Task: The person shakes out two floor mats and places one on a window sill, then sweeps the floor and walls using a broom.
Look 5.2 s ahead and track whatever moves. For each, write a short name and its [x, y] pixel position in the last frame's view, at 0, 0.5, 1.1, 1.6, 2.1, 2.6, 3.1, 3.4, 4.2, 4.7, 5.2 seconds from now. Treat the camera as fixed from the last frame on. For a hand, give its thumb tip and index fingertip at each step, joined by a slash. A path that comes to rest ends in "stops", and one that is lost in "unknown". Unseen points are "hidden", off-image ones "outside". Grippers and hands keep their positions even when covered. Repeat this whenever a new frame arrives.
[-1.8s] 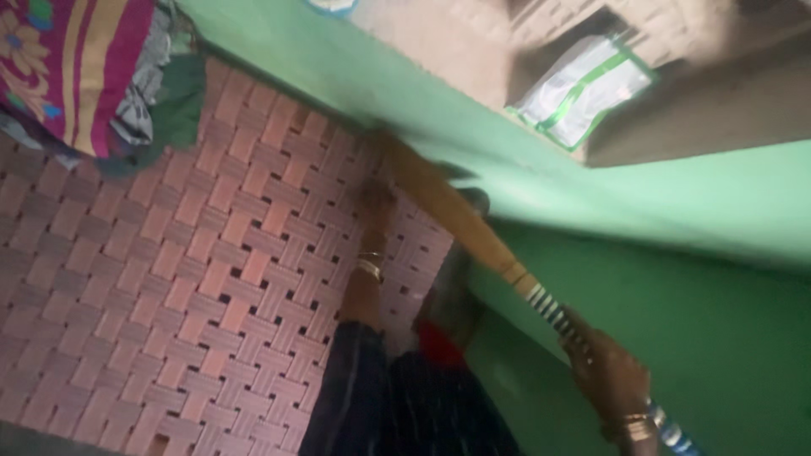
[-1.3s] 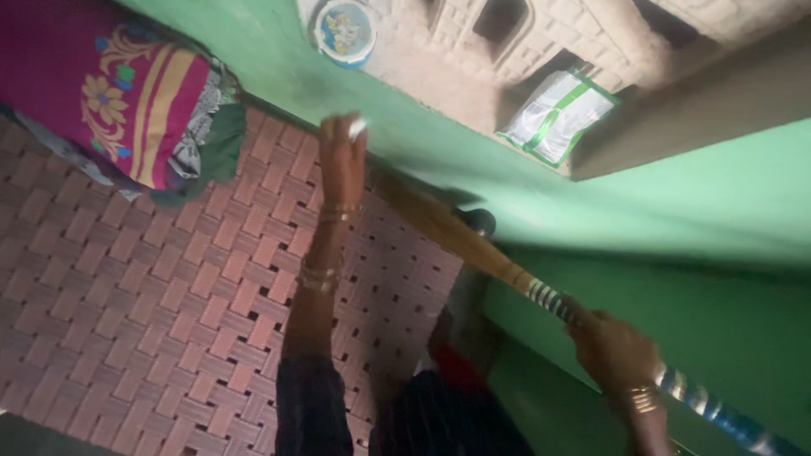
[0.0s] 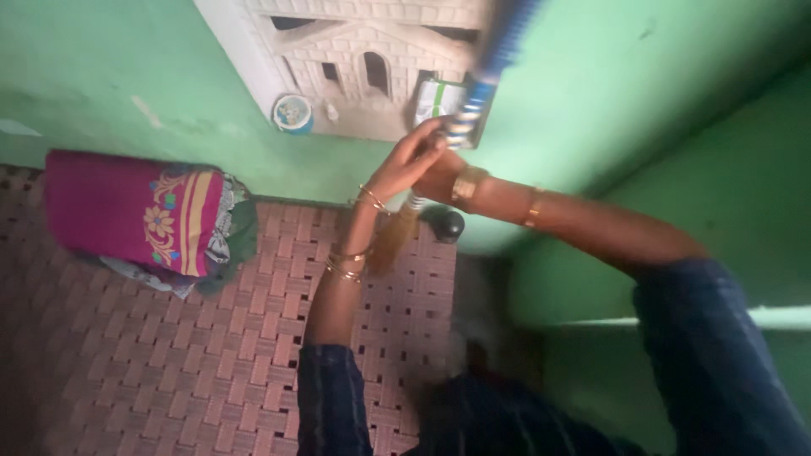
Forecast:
grass broom with blue striped handle: [418, 200] [393, 208] [384, 217] [368, 205] [289, 247] [147, 348] [229, 274] [288, 250] [331, 241] [323, 246] [277, 250]
white and green packet: [440, 104] [440, 104] [429, 111] [427, 128] [443, 149] [440, 150] [433, 158] [435, 134] [442, 145] [456, 167] [459, 181]
left hand: [440, 144]/[443, 121] [388, 175]/[378, 160] [377, 196]/[358, 185] [380, 208]/[360, 194] [320, 238]/[313, 239] [104, 378]/[109, 367] [218, 309]/[209, 282] [276, 276]/[274, 259] [319, 265]/[318, 240] [311, 256]/[303, 246] [257, 270]/[254, 246]
right hand: [442, 183]/[442, 180] [431, 194]/[418, 189] [439, 111]/[453, 110] [431, 130]/[445, 123] [448, 150]/[458, 142] [446, 150]/[454, 140] [441, 157]/[447, 147] [443, 135]/[448, 122] [452, 144]/[456, 131] [464, 165]/[470, 147] [468, 179]/[475, 169]

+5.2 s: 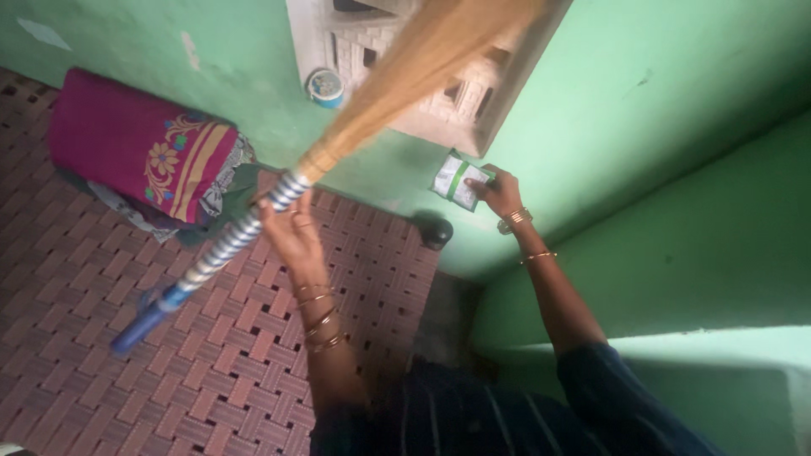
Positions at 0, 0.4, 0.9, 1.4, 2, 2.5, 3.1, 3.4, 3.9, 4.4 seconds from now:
grass broom with blue striped handle: [286, 191] [320, 211] [243, 206] [293, 190] [253, 195] [211, 185] [232, 182] [242, 183] [240, 179] [246, 219]
white and green packet: [460, 181] [463, 198] [466, 207] [458, 208] [458, 210] [460, 213] [467, 212] [468, 215] [458, 221] [458, 220]
left hand: [266, 201]/[265, 184] [302, 212]/[296, 208] [223, 211]/[219, 203] [276, 189]/[262, 186] [230, 190]/[219, 186] [187, 186]/[171, 182] [208, 184]/[195, 178] [218, 181]/[197, 172] [213, 183]/[180, 178] [227, 221]/[196, 216]
right hand: [468, 182]/[476, 175] [471, 199]/[479, 189] [473, 208]/[480, 200] [465, 209]/[472, 199] [466, 210]/[474, 199] [469, 213]/[476, 202] [476, 213]/[484, 201] [476, 216]/[483, 206] [466, 221]/[474, 208] [466, 221]/[472, 209]

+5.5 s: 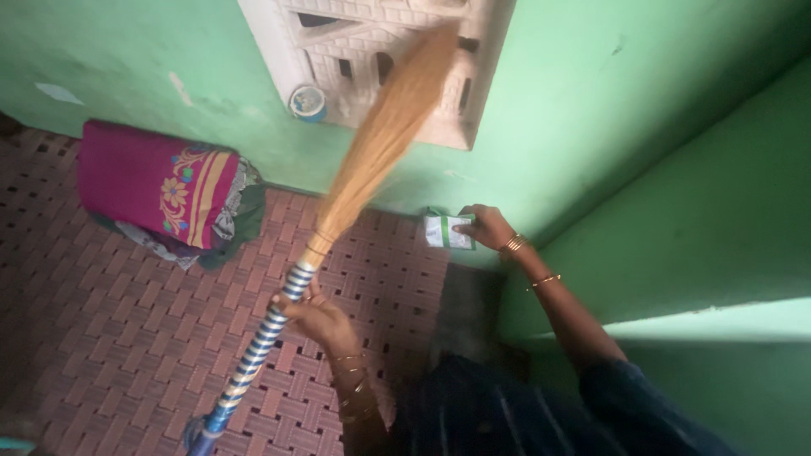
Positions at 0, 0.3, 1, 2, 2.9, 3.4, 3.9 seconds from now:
grass broom with blue striped handle: [295, 281] [314, 268] [266, 243] [310, 228] [395, 199] [482, 219] [557, 263]
white and green packet: [449, 231] [450, 232] [460, 230] [421, 114] [426, 109] stops
left hand: [278, 291]/[282, 287] [298, 277]/[293, 277] [244, 248]/[234, 247] [308, 224]/[297, 212] [412, 201]/[406, 195] [500, 234]/[491, 222] [543, 284]/[545, 255]
right hand: [456, 229]/[461, 214] [456, 232]/[462, 216] [469, 229]/[474, 214] [427, 116]/[437, 111] [438, 126]/[460, 101] [489, 155]/[496, 130] [643, 221]/[593, 221]

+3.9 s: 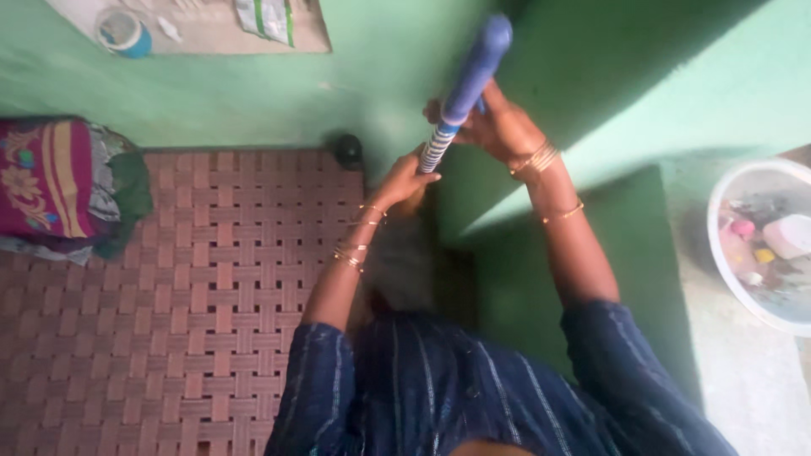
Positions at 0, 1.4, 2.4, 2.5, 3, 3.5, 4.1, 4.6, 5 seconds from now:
grass broom with blue striped handle: [435, 149] [420, 199] [424, 240] [432, 262] [433, 219] [444, 253] [420, 264] [431, 229] [439, 243]
left hand: [438, 177]/[435, 147] [381, 231]/[368, 204] [372, 236]/[359, 207] [372, 237]/[359, 208] [386, 268]/[371, 241] [381, 289]/[366, 263] [376, 304]/[361, 279] [384, 305]/[370, 279] [379, 312]/[365, 285]
right hand: [485, 78]/[446, 92] [446, 219]/[445, 215] [440, 241]/[445, 239] [441, 245]/[444, 237] [468, 254]/[463, 242] [483, 253]/[486, 251] [451, 276]/[446, 267] [473, 250]/[471, 246] [461, 260]/[461, 255]

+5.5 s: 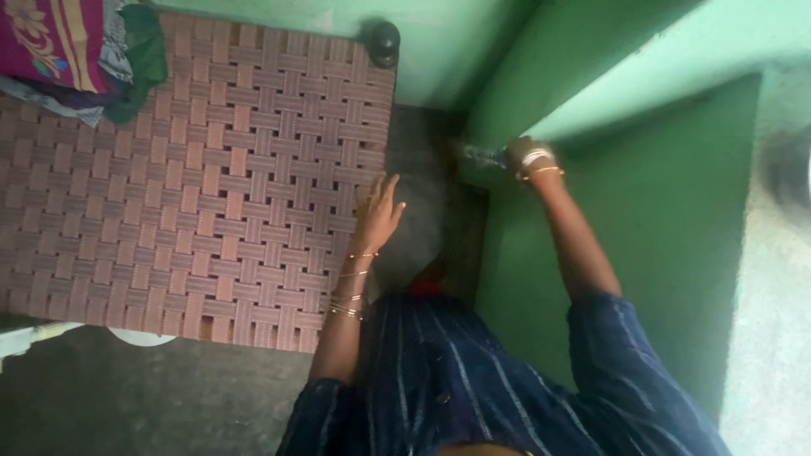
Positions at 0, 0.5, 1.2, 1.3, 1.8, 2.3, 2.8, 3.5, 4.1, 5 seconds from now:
grass broom with blue striped handle: [476, 153] [471, 175] [461, 166] [457, 184] [466, 157] [468, 233] [478, 206] [485, 226] [474, 266] [469, 259]
left hand: [404, 204]/[394, 173] [402, 213]/[393, 185] [406, 214]/[391, 177] [405, 212]/[387, 175] [413, 223]/[398, 188] [408, 236]/[389, 202] [411, 249]/[394, 216] [427, 273]/[415, 244] [412, 281]/[404, 253] [409, 282]/[396, 251]
right hand: [515, 166]/[516, 159] [492, 195]/[494, 186] [456, 200]/[458, 195] [459, 204]/[459, 196] [479, 195]/[480, 194] [483, 257]/[478, 238] [492, 236]/[494, 232] [504, 244]/[509, 243] [496, 259]/[501, 256] [503, 259]/[500, 253]

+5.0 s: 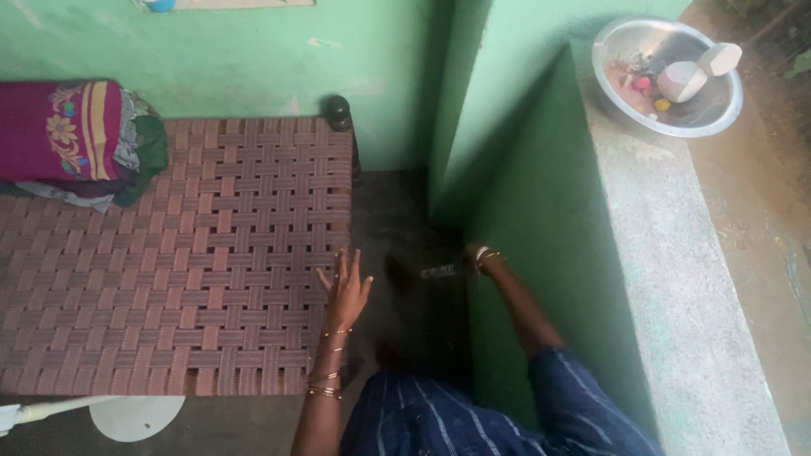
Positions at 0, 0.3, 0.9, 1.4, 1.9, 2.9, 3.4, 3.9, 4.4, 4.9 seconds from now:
grass broom with blue striped handle: [437, 271] [434, 234] [433, 281] [429, 237] [422, 261] [414, 218] [393, 252] [413, 289] [405, 276] [429, 309]
left hand: [371, 278]/[355, 250] [371, 273]/[352, 246] [365, 276]/[345, 249] [362, 280]/[342, 252] [360, 281]/[339, 253] [353, 272]/[333, 245] [341, 278]/[319, 253] [353, 304]/[331, 283] [351, 329]/[329, 307] [350, 340]/[327, 319]
right hand: [467, 264]/[465, 260] [462, 242]/[469, 238] [470, 275]/[465, 262] [447, 258]/[452, 254] [460, 264]/[464, 259] [457, 237]/[456, 230] [425, 260]/[422, 252] [448, 271]/[438, 269] [446, 282]/[440, 270] [457, 285]/[454, 279]

